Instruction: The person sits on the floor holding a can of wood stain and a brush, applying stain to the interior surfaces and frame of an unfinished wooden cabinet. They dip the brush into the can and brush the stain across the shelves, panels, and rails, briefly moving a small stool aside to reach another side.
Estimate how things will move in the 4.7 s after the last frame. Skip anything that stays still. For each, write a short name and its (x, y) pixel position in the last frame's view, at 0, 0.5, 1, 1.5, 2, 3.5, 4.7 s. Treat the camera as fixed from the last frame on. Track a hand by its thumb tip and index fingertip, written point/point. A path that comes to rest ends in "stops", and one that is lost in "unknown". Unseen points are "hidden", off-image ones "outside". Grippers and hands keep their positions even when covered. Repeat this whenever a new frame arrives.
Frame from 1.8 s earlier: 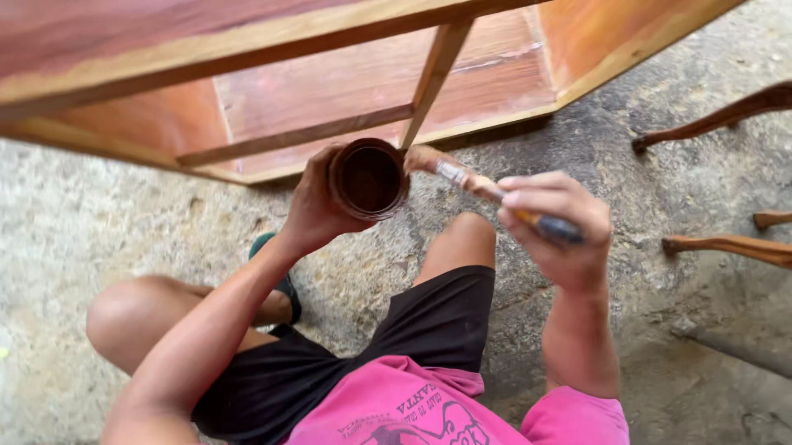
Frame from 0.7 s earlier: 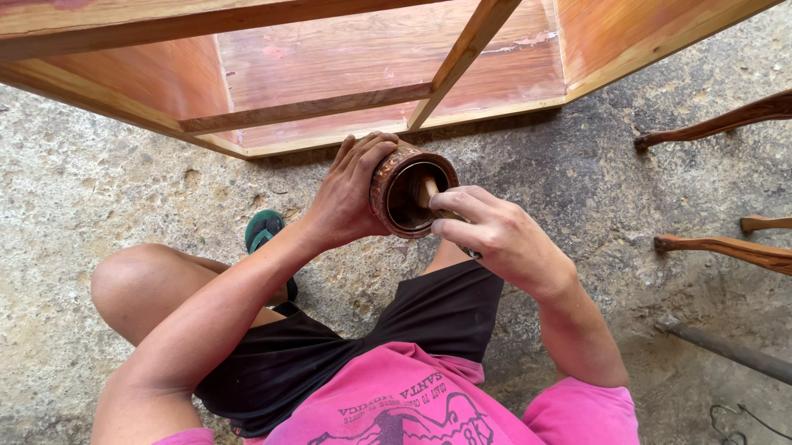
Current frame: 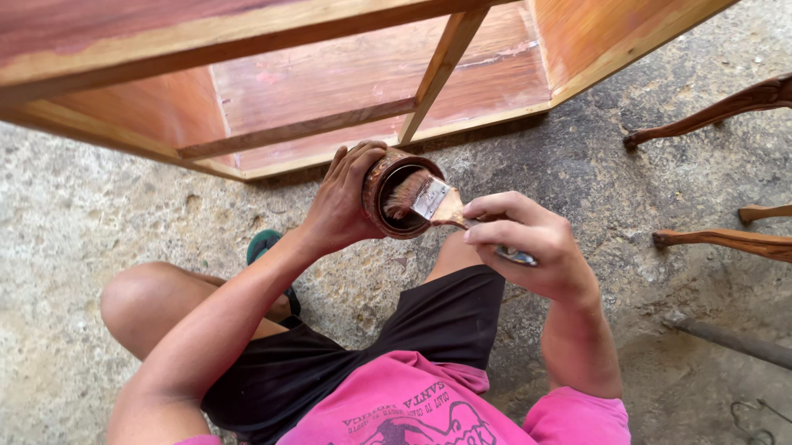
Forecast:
open can of wood stain: (402, 194) (373, 180) (331, 182) (327, 184) (315, 181) (309, 182) (316, 171)
paintbrush with yellow handle: (450, 210) (511, 164) (588, 64) (585, 56) (760, 79) (737, 20) (619, 37)
left hand: (400, 232)/(379, 150) (378, 222)/(350, 139) (350, 222)/(320, 148) (347, 222)/(311, 149) (340, 219)/(309, 152) (332, 220)/(292, 152) (341, 211)/(289, 142)
right hand: (475, 242)/(472, 234) (538, 165)/(536, 155) (617, 75)/(606, 70) (611, 65)/(602, 58) (765, 39)/(722, 53) (750, 35)/(742, 28) (609, 59)/(608, 54)

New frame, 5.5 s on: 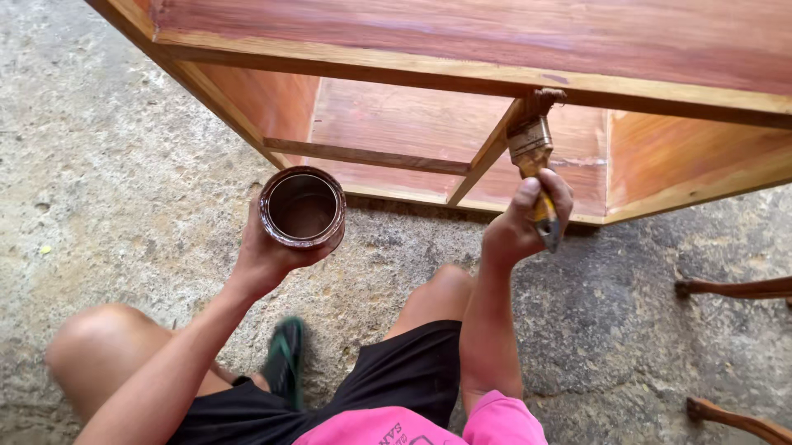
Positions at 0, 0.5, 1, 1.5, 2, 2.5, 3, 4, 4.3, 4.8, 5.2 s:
open can of wood stain: (302, 209) (329, 226) (370, 232) (375, 245) (370, 251) (362, 248) (367, 251) (376, 238) (385, 238) (431, 252) (419, 231)
paintbrush with yellow handle: (535, 163) (478, 212) (421, 230) (401, 251) (374, 253) (364, 248) (368, 250) (394, 247) (417, 248) (482, 287) (515, 258)
left hand: (331, 248)/(289, 186) (344, 262)/(310, 200) (373, 265)/(360, 200) (375, 277)/(361, 214) (372, 282)/(355, 219) (365, 278)/(346, 215) (367, 280)/(352, 218) (375, 266)/(359, 207) (382, 260)/(367, 205) (424, 282)/(415, 215) (411, 266)/(412, 204)
right hand: (527, 187)/(536, 181) (481, 208)/(490, 203) (427, 234)/(437, 222) (413, 278)/(407, 266) (382, 282)/(371, 266) (375, 274)/(362, 262) (378, 279)/(366, 264) (399, 277)/(392, 265) (421, 276)/(413, 265) (488, 299)/(503, 296) (533, 286)/(544, 287)

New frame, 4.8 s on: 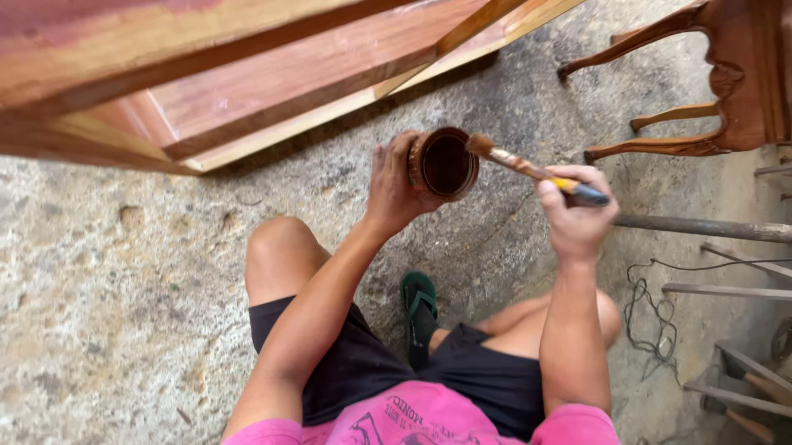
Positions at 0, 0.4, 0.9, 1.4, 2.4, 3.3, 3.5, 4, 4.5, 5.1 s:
open can of wood stain: (443, 164) (406, 149) (376, 143) (375, 129) (346, 132) (332, 131) (332, 133) (309, 146) stops
paintbrush with yellow handle: (532, 171) (533, 127) (510, 61) (560, 64) (447, 93) (428, 122) (419, 133) (394, 125) (400, 124) (398, 117)
left hand: (444, 195)/(411, 136) (416, 187)/(384, 124) (396, 183)/(352, 116) (401, 168)/(378, 116) (374, 169)/(342, 119) (360, 171)/(327, 127) (363, 171)/(328, 128) (345, 181)/(300, 136) stops
right hand: (546, 178)/(561, 168) (568, 144)/(567, 139) (508, 95)/(517, 86) (551, 99)/(563, 89) (442, 109)/(455, 103) (439, 122)/(437, 121) (431, 128)/(429, 127) (406, 117)/(400, 117) (414, 115)/(408, 115) (409, 108)/(407, 105)

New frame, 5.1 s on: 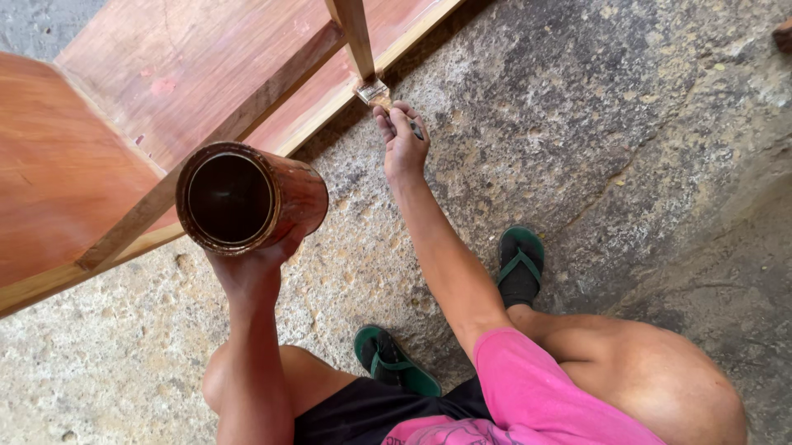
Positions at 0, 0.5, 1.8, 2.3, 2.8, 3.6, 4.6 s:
open can of wood stain: (247, 198) (251, 191) (259, 179) (239, 196) (235, 204) (234, 199) (251, 183)
paintbrush with yellow handle: (384, 105) (393, 111) (383, 97) (385, 107) (404, 90) (394, 106) (419, 51)
left hand: (302, 227)/(243, 190) (308, 219)/(251, 181) (311, 206)/(252, 169) (300, 222)/(235, 183) (299, 229)/(233, 193) (296, 224)/(226, 187) (311, 204)/(230, 172)
right hand: (393, 90)/(392, 84) (403, 97)/(402, 86) (402, 98)/(408, 81) (403, 95)/(398, 87) (417, 92)/(423, 77) (410, 92)/(415, 86) (441, 76)/(445, 64)

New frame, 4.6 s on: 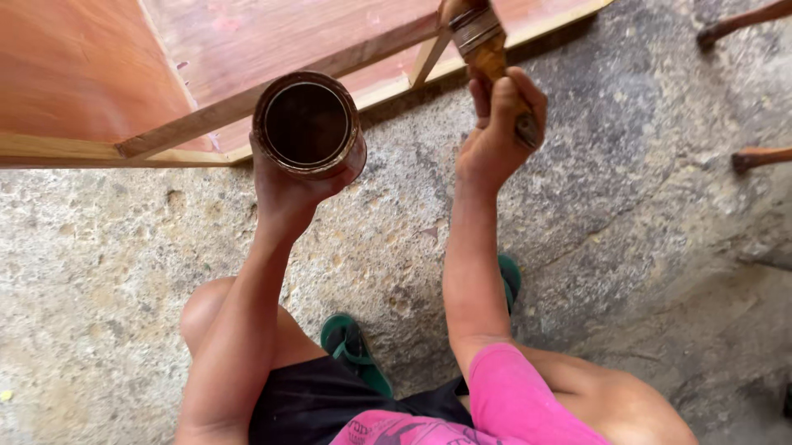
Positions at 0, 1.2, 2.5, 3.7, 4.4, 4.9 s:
open can of wood stain: (309, 127) (364, 100) (372, 157) (297, 205) (277, 192) (269, 197)
paintbrush with yellow handle: (490, 64) outside (520, 125) (463, 174) (334, 138) (416, 85)
left hand: (356, 164)/(293, 111) (399, 152)/(322, 74) (400, 195)/(342, 130) (338, 231)/(280, 194) (315, 213)/(251, 185) (313, 219)/(242, 192)
right hand: (502, 90)/(506, 83) (517, 13)/(527, 2) (545, 119)/(536, 113) (465, 173)/(459, 167) (348, 146)/(347, 129) (410, 110)/(417, 84)

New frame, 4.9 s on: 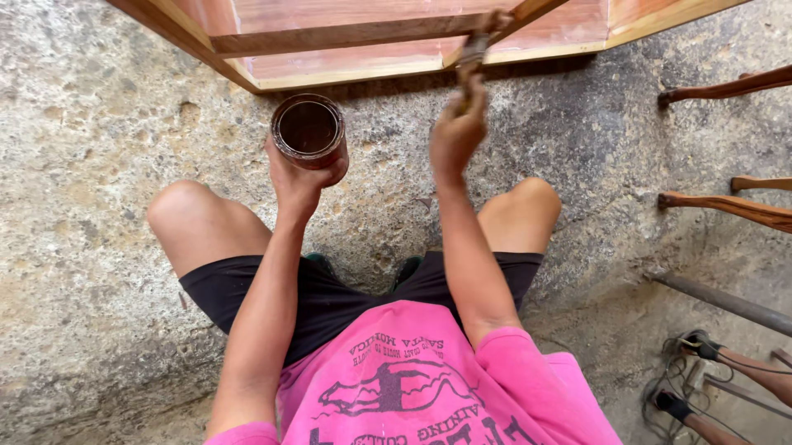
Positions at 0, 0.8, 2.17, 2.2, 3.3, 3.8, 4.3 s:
open can of wood stain: (308, 131) (329, 132) (318, 133) (319, 132) (349, 138) (365, 151) (379, 172)
paintbrush with yellow handle: (470, 67) (456, 78) (449, 74) (432, 78) (475, 47) (489, 146) (409, 188)
left hand: (344, 161)/(282, 119) (361, 161)/(302, 111) (351, 157)/(286, 110) (351, 157)/(287, 110) (373, 168)/(323, 114) (379, 184)/(335, 122) (394, 199)/(348, 145)
right hand: (459, 86)/(471, 66) (458, 90)/(463, 76) (439, 89)/(468, 71) (422, 90)/(450, 71) (479, 78)/(483, 54) (508, 157)/(516, 144) (426, 214)/(415, 202)

